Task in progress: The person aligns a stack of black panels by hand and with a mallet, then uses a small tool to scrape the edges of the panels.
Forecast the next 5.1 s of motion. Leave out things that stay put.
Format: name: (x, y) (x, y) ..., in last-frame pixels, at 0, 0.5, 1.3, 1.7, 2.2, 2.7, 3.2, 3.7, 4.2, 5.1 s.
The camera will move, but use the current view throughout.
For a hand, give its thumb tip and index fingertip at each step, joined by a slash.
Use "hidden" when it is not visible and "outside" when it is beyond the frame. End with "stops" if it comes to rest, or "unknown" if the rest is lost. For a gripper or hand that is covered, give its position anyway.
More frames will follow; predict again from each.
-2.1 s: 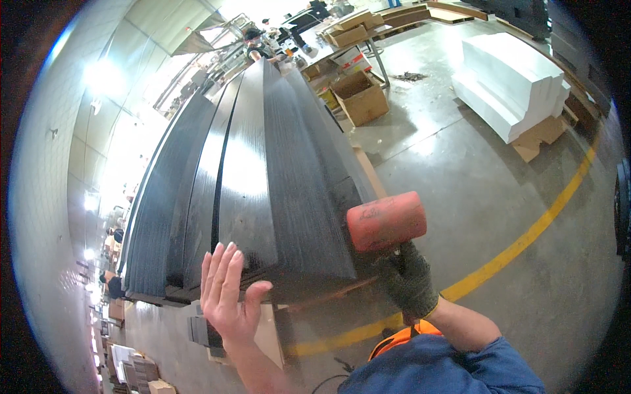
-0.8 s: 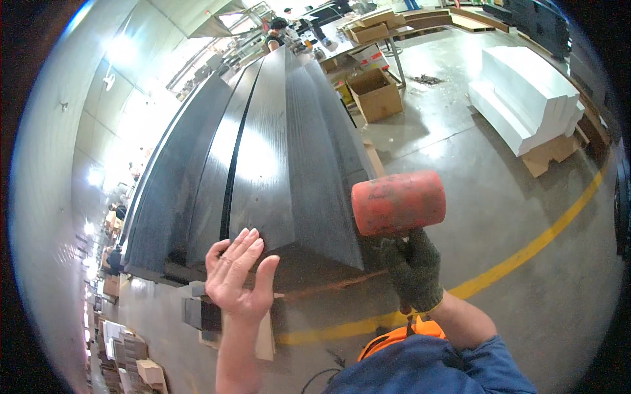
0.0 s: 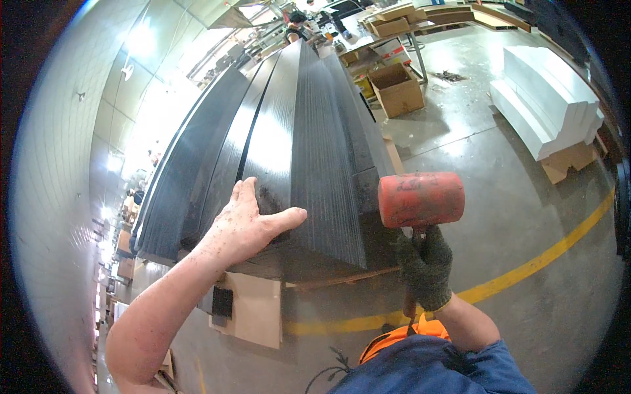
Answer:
red rubber mallet: (421, 200) (425, 201) (396, 271) (319, 301) (296, 286) (401, 235) (362, 225) (357, 230) (369, 229) (387, 240)
left hand: (299, 217)/(245, 183) (295, 219)/(243, 183) (254, 259)/(251, 233) (260, 257)/(254, 233) (259, 259)/(256, 233) (261, 282)/(233, 257) (271, 270)/(252, 258) (271, 264)/(260, 255) (266, 264)/(258, 254) (286, 275)/(264, 264)
right hand: (403, 242)/(413, 211) (409, 240)/(415, 215) (375, 288)/(369, 261) (342, 310)/(331, 276) (329, 303)/(321, 268) (372, 270)/(374, 258) (355, 261)/(358, 253) (356, 265)/(358, 261) (369, 259)/(373, 252) (383, 268)/(382, 265)

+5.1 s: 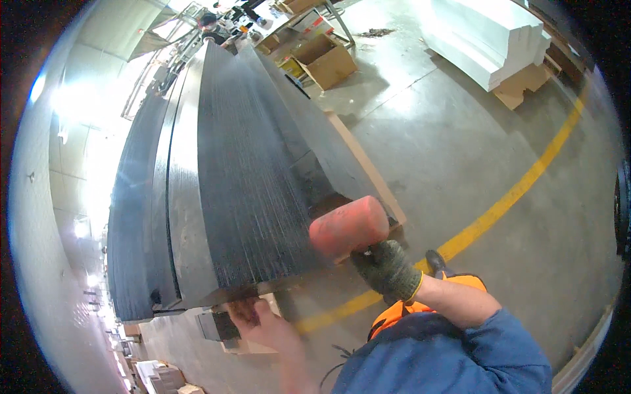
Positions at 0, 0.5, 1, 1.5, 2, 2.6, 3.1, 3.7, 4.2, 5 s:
red rubber mallet: (349, 228) (335, 254) (335, 245) (371, 213) (378, 214) (362, 237) (348, 245) (352, 243) (354, 245) (325, 210)
left hand: (256, 299)/(232, 294) (279, 289)/(256, 279) (277, 284)/(256, 276) (297, 276)/(275, 271) (306, 272)/(276, 271) (300, 280)/(280, 271) (294, 286)/(272, 273) (292, 285)/(274, 276) (293, 286)/(273, 276) (235, 311)/(196, 295)
right hand: (354, 260)/(352, 256) (351, 281)/(351, 278) (351, 273)/(350, 273) (372, 241)/(369, 230) (378, 246)/(378, 236) (371, 264)/(374, 260) (363, 271)/(364, 267) (367, 267)/(365, 259) (368, 271)/(367, 264) (329, 256)/(325, 246)

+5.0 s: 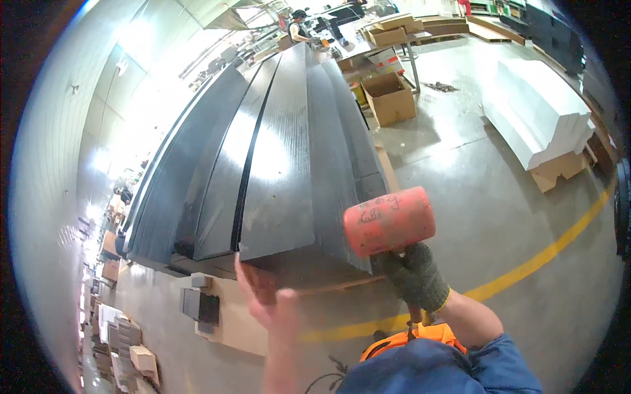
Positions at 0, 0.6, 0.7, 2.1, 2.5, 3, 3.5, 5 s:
red rubber mallet: (388, 222) (382, 217) (379, 220) (363, 248) (375, 256) (374, 261) (383, 255) (384, 232)
left hand: (278, 284)/(242, 257) (243, 244)/(262, 235) (243, 243)/(262, 235) (221, 250)/(245, 239) (219, 250)/(238, 243) (220, 254)/(241, 248) (217, 251)/(242, 248) (248, 245)/(249, 226)
right hand: (380, 260)/(377, 252) (373, 254)/(370, 246) (373, 255)/(370, 245) (377, 277)/(377, 273) (387, 279)/(387, 274) (385, 286)/(385, 280) (385, 284)/(386, 276) (371, 263)/(372, 253)

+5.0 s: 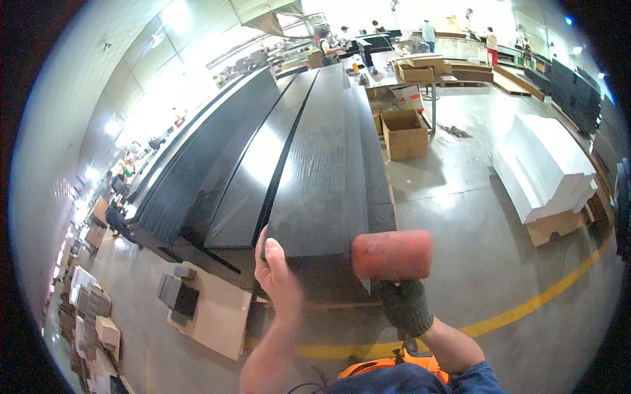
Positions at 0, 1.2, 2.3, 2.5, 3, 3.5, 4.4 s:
red rubber mallet: (391, 256) (253, 137) (258, 157) stops
stack of long black panels: (321, 182) (321, 182) (318, 187) (320, 185) (322, 187) (329, 189) (342, 186)
small thin metal scraper blade: (227, 219) (227, 219) (227, 219) (227, 219) (227, 219) (227, 219) (240, 218)
left hand: (270, 242)/(271, 225) (331, 294)/(311, 281) (304, 288)/(314, 283) (299, 290)/(308, 281) (302, 292)/(315, 285) (326, 300)/(328, 293) (234, 249)/(228, 228)
right hand: (377, 281)/(378, 272) (284, 134)/(295, 122) (362, 284)/(352, 284) (357, 283)/(345, 290) (358, 288)/(357, 280) (387, 280)/(382, 281) (346, 123)/(353, 106)

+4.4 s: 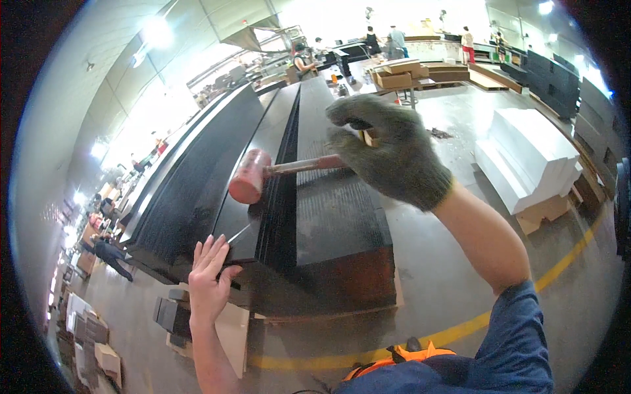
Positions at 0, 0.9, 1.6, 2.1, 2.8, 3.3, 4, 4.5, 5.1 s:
red rubber mallet: (250, 176) (250, 176) (250, 176) (250, 176) (250, 176) (250, 176) (360, 80) (411, 262) (383, 280)
small thin metal scraper blade: (237, 235) hidden hidden hidden (372, 192) hidden hidden hidden hidden
left hand: (234, 267)/(226, 246) (350, 351)/(357, 349) (323, 217)/(312, 213) (333, 210)/(318, 219) (335, 199)/(333, 226) (328, 186)/(330, 218) (345, 210)/(310, 229) (317, 202)/(293, 225) (307, 198)/(291, 225)
right hand: (338, 138)/(343, 121) (392, 360)/(391, 339) (394, 303)/(399, 291) (381, 300)/(385, 289) (395, 233)/(403, 204) (359, 186)/(350, 167) (414, 140)/(417, 134) (417, 295)/(421, 278) (403, 307)/(407, 293)

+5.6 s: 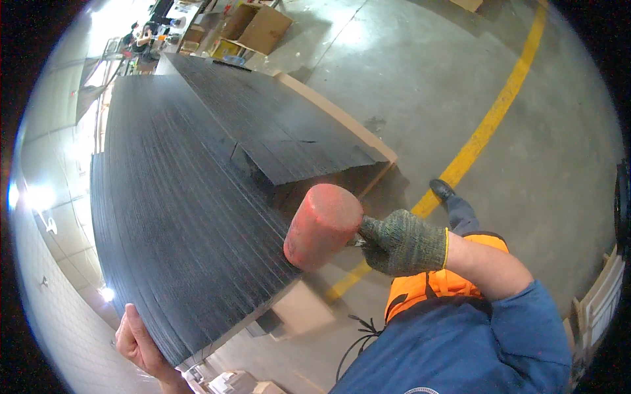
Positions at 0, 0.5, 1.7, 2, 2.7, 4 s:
red rubber mallet: (322, 227) (329, 205) (325, 222) (325, 223) (312, 231) (336, 222)
left hand: (125, 312)/(148, 318) (125, 320)/(126, 299) (124, 325)/(117, 301) (133, 328)/(118, 308) (120, 330)/(119, 308) (134, 330)/(115, 314)
right hand: (369, 252)/(358, 231) (363, 248)/(354, 226) (366, 253)/(360, 232) (365, 255)/(361, 233) (351, 263)/(345, 242) (375, 258)/(361, 238)

